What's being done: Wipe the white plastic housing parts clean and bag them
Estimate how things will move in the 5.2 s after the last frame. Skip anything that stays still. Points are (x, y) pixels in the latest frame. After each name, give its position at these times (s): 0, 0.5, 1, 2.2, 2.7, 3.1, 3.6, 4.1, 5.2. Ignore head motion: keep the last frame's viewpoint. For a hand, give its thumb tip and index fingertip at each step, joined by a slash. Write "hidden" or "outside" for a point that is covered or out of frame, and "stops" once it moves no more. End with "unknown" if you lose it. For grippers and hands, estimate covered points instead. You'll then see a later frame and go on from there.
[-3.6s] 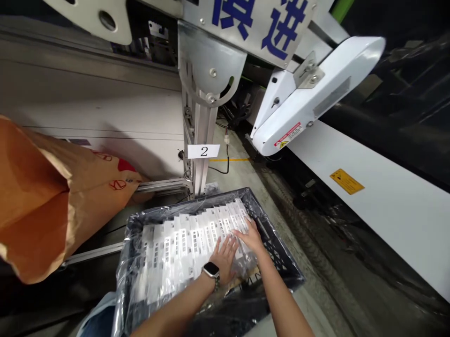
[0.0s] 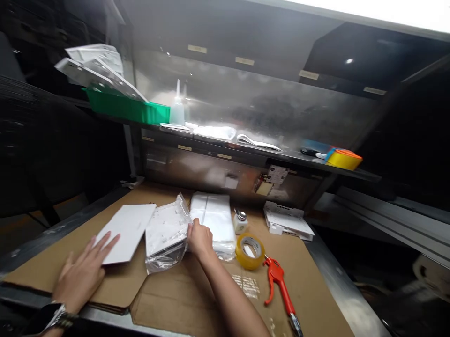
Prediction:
white plastic housing panel: (125, 231) (159, 253) (209, 284) hidden (209, 287) (195, 290) (166, 286) (158, 271) (177, 276)
partly filled clear bag of housings: (167, 234) (333, 291) (332, 309) (330, 302) stops
right hand: (189, 226)/(189, 226) (392, 336)/(378, 330) (364, 311)/(355, 299) unknown

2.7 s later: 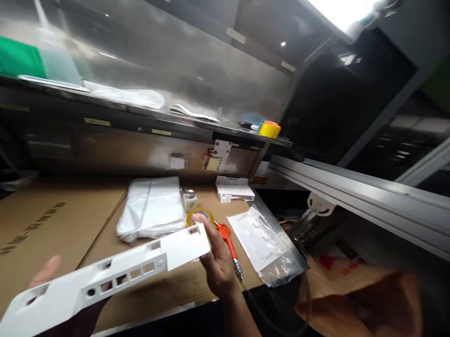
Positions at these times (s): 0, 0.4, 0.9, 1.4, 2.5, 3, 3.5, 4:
white plastic housing panel: (112, 276) (110, 283) (88, 291) (69, 282) (99, 276) (108, 276) (123, 282) (129, 276)
small white wiping pad: (199, 223) (199, 223) (199, 223) (197, 219) (197, 220) (199, 238) (217, 251) (218, 250)
right hand: (202, 254)/(201, 217) (198, 266)/(197, 233) (198, 237)/(194, 223) (198, 217)/(200, 219) (196, 220)/(198, 222) (187, 240)/(193, 222) (201, 256)/(204, 247) (203, 254)/(205, 247)

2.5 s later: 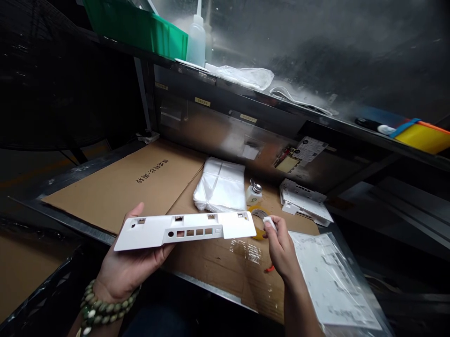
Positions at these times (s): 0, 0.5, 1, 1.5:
white plastic housing panel: (184, 229) (189, 233) (210, 253) (213, 250)
small white wiping pad: (269, 222) (278, 247) (320, 289) (315, 284)
left hand: (145, 209)/(177, 212) (150, 213)/(182, 218) (170, 214)/(209, 235) (175, 214)/(210, 233)
right hand: (268, 221)/(266, 223) (264, 242)/(268, 224) (293, 279)/(295, 268) (292, 277)/(293, 267)

